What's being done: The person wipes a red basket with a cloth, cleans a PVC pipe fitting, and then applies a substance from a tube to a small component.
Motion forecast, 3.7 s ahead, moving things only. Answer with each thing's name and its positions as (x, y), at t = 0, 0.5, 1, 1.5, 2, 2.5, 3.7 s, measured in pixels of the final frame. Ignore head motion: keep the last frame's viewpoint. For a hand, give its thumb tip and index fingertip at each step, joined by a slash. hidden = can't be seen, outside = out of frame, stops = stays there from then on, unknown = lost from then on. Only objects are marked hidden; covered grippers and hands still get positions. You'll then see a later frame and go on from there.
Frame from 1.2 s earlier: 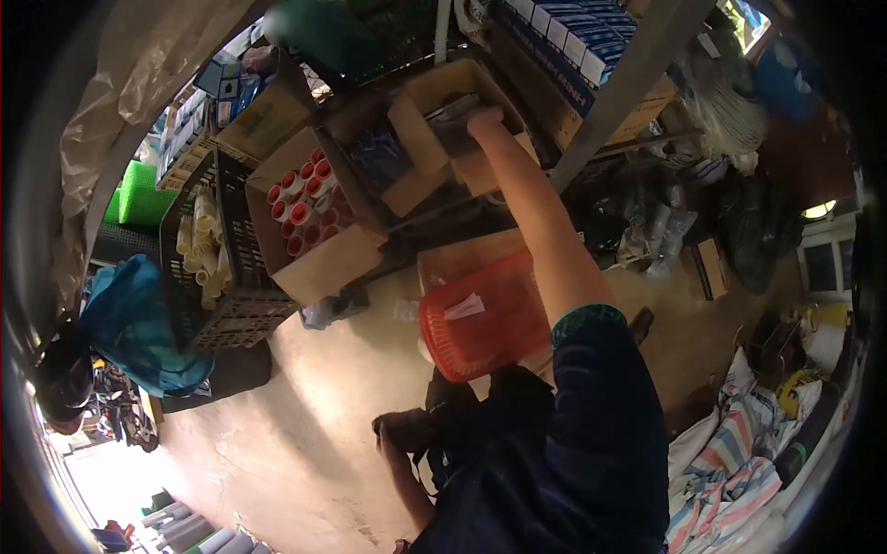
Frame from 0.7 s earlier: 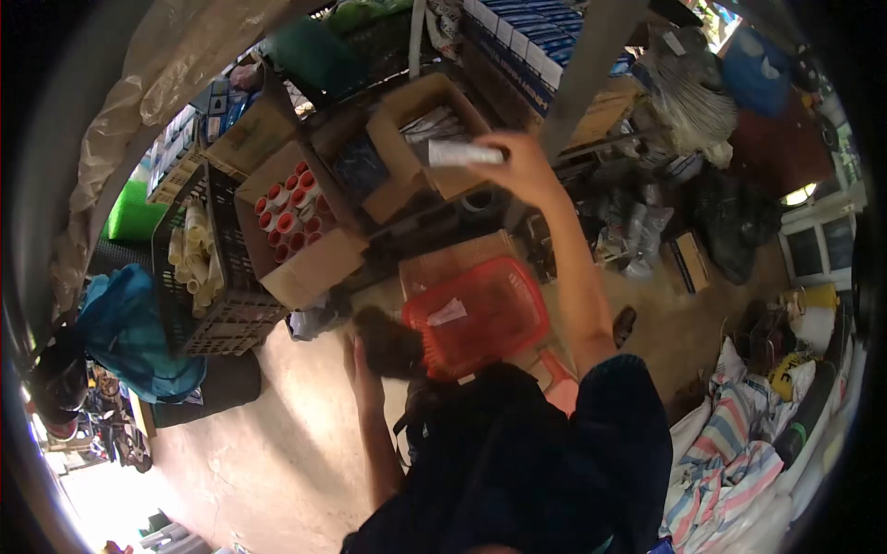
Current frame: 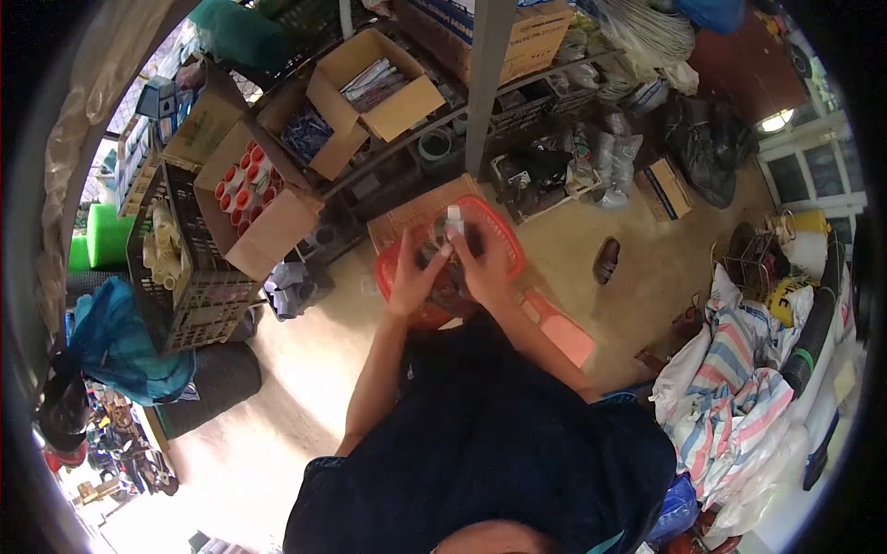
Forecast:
white tube with cap: (456, 230) (461, 267) (456, 261) (478, 226) (425, 240) (447, 260) (410, 282)
dark brown cloth: (445, 270) (445, 282) (462, 273) (426, 289) (456, 246) (458, 236) (443, 296)
left hand: (445, 245)/(429, 224) (447, 257)/(448, 252) (454, 258)/(457, 252) (426, 249)/(422, 245) (426, 230)/(439, 236) (445, 259)/(440, 257) (385, 244)/(393, 244)
right hand: (454, 231)/(459, 220) (454, 235)/(448, 229) (458, 230)/(449, 220) (486, 180)/(462, 183) (468, 239)/(458, 228) (465, 234)/(463, 221) (434, 285)/(425, 277)

